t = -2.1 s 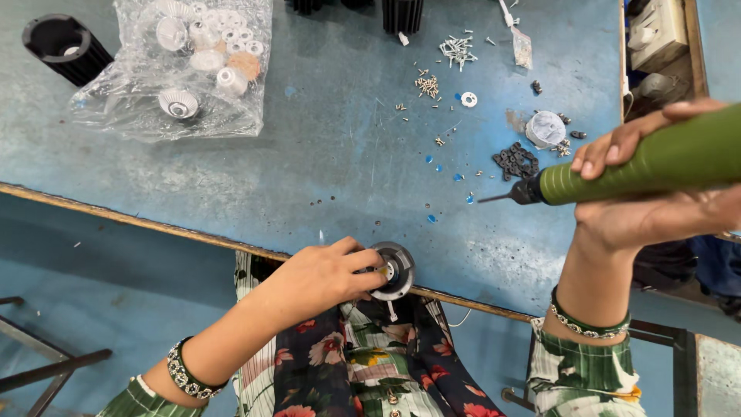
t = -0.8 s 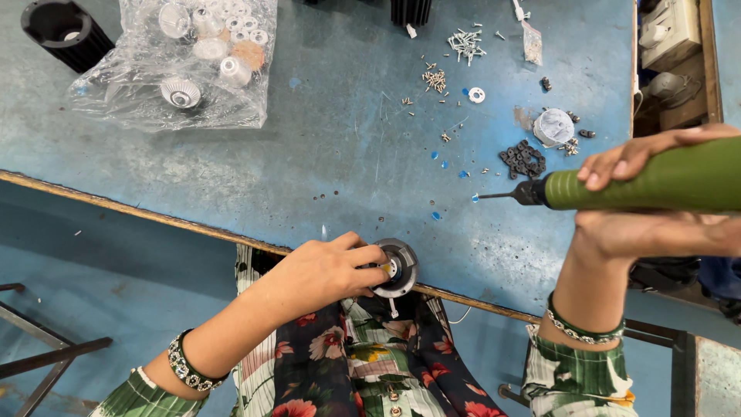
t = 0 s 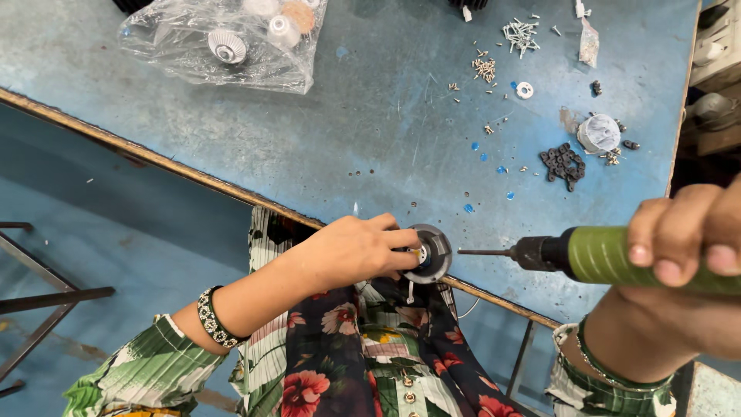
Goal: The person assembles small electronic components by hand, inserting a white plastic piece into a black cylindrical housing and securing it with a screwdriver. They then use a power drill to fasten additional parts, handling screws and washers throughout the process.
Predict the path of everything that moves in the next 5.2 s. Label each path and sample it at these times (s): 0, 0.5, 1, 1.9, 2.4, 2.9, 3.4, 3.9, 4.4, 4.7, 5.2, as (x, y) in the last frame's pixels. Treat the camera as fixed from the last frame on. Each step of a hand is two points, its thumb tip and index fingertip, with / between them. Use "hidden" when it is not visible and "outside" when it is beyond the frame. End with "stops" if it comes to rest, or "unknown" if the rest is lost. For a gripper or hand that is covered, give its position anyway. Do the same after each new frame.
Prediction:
green electric screwdriver: (631, 257) (622, 265) (599, 259) (596, 255) (596, 256) (595, 251) (594, 252) (594, 253) stops
left hand: (395, 279)/(409, 265) (395, 276)/(410, 262) (398, 278)/(410, 262) (399, 266)/(412, 252) stops
right hand: outside/(723, 272) outside/(730, 278) outside/(682, 243) outside/(670, 237) outside/(671, 237) outside/(674, 228) outside/(676, 228) outside/(667, 234) outside/(662, 264) outside/(677, 239) outside/(676, 236)

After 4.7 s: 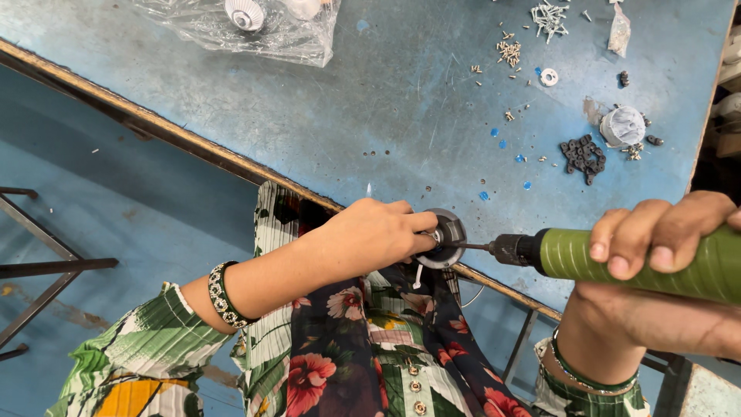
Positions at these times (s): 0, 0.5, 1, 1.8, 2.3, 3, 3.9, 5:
green electric screwdriver: (614, 257) (614, 259) (613, 255) (612, 255) (611, 253) (590, 218) (586, 246) (667, 228)
right hand: outside/(705, 244) outside/(706, 241) outside/(700, 237) outside/(707, 236) outside/(701, 231) outside/(623, 180) (722, 326)/(651, 211) outside

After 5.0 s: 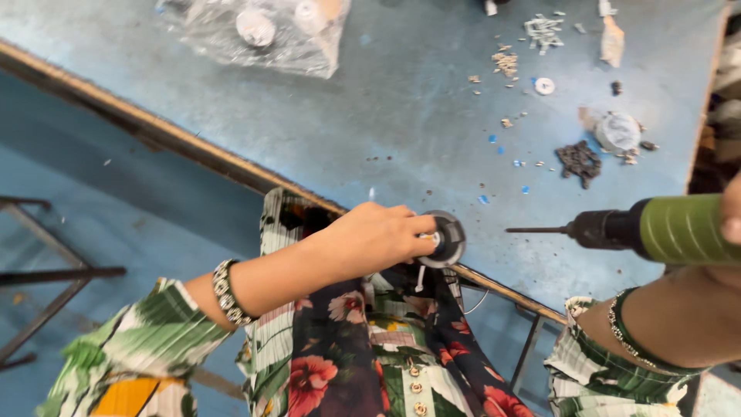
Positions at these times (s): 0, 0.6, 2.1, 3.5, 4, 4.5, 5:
green electric screwdriver: (660, 229) outside (692, 203) (666, 223) (622, 238) (609, 229) (582, 210)
left hand: (410, 253)/(422, 248) (396, 257)/(431, 241) (479, 222)/(480, 197) (452, 254)/(464, 188) (438, 276)/(445, 206) (439, 274)/(445, 209) (439, 275)/(449, 212)
right hand: outside outside outside outside/(734, 232) outside/(684, 209) outside/(656, 202) (726, 261)/(620, 176)

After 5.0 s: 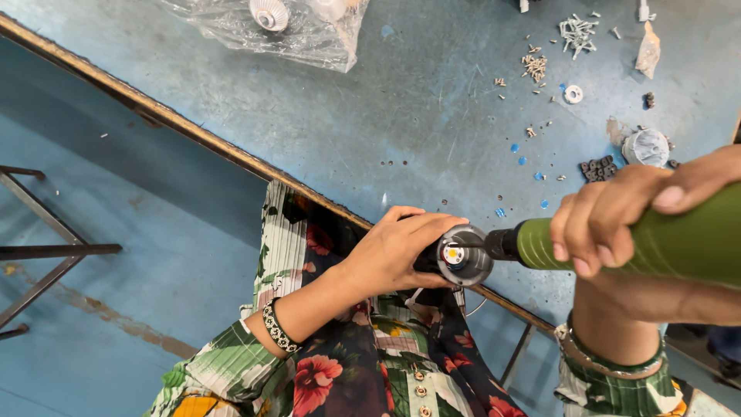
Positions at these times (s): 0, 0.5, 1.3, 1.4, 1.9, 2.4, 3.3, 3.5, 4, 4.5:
green electric screwdriver: (619, 240) (620, 238) (647, 288) (643, 286) (632, 263) (625, 287) outside stops
black finned cylindrical housing with white cable: (460, 254) (461, 250) (460, 250) (461, 250) (461, 250) (463, 252) (449, 254) (446, 206) (451, 225) (456, 228)
left hand: (450, 285)/(465, 221) (452, 289)/(467, 221) (451, 287)/(462, 218) (451, 287)/(463, 218) (450, 286)/(462, 216) (452, 287)/(463, 216) (440, 284)/(467, 212) (436, 217)/(453, 181) (425, 262)/(424, 184) (453, 228)/(458, 213)
right hand: outside/(666, 204) outside/(624, 210) outside/(730, 266) outside/(721, 263) outside/(702, 230) outside/(666, 272) unknown

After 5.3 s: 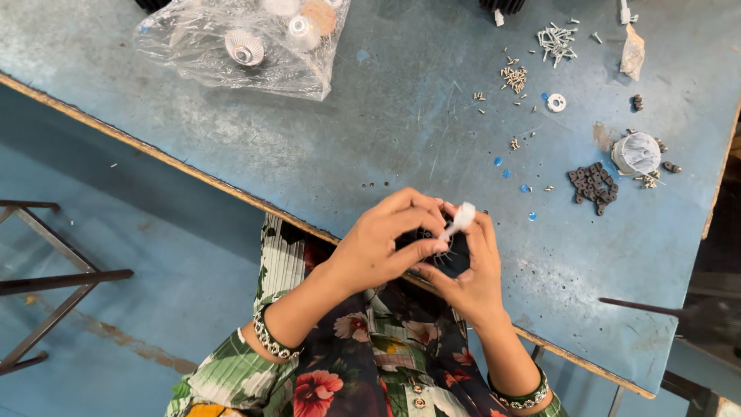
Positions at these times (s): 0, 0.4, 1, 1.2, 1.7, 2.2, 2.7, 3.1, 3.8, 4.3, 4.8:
black finned cylindrical housing with white cable: (440, 246) (443, 241) (432, 245) (434, 245) (431, 238) (513, 195) (504, 210) (497, 220) (471, 222) (452, 226) (448, 224)
left hand: (438, 248)/(438, 236) (433, 262)/(434, 249) (444, 219)/(440, 211) (442, 214)/(432, 213) (443, 186)/(432, 186) (430, 174)/(432, 166) (428, 179)/(431, 168) (427, 188)/(433, 170) (438, 198)/(442, 188) (431, 195)/(436, 191) (429, 196)/(435, 190)
right hand: (414, 263)/(446, 208) (415, 263)/(448, 206) (409, 268)/(464, 213) (410, 271)/(457, 222) (419, 264)/(448, 224) (544, 191)/(491, 173) (553, 201)/(487, 185) (544, 205)/(476, 192) (502, 198)/(452, 185) (483, 200)/(441, 176) (479, 198)/(439, 174)

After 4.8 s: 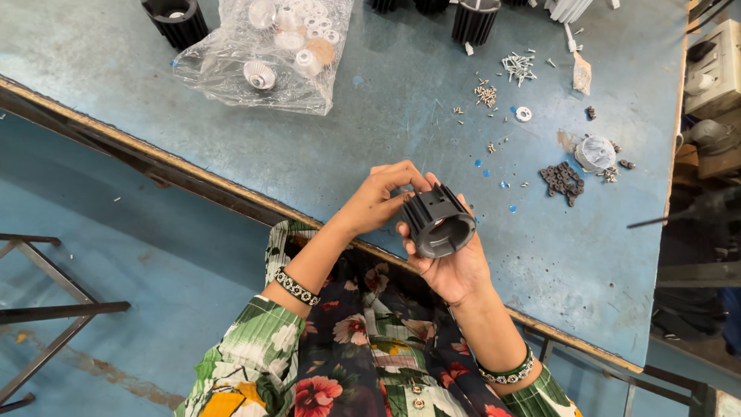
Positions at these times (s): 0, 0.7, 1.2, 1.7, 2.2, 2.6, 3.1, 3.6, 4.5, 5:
left hand: (419, 197)/(424, 192) (418, 202)/(423, 192) (418, 190)/(422, 173) (424, 220)/(435, 193) (443, 237)/(439, 200) (440, 234)/(436, 201) (440, 233)/(428, 198) (436, 229)/(428, 192) (433, 230)/(426, 205) (435, 253)/(432, 198)
right hand: (463, 196)/(427, 177) (470, 199)/(417, 202) (423, 240)/(437, 210) (420, 257)/(432, 207) (421, 258)/(433, 203) (419, 259)/(439, 201) (418, 256)/(442, 209) (416, 253)/(436, 199) (431, 254)/(447, 202) (542, 199)/(547, 188)

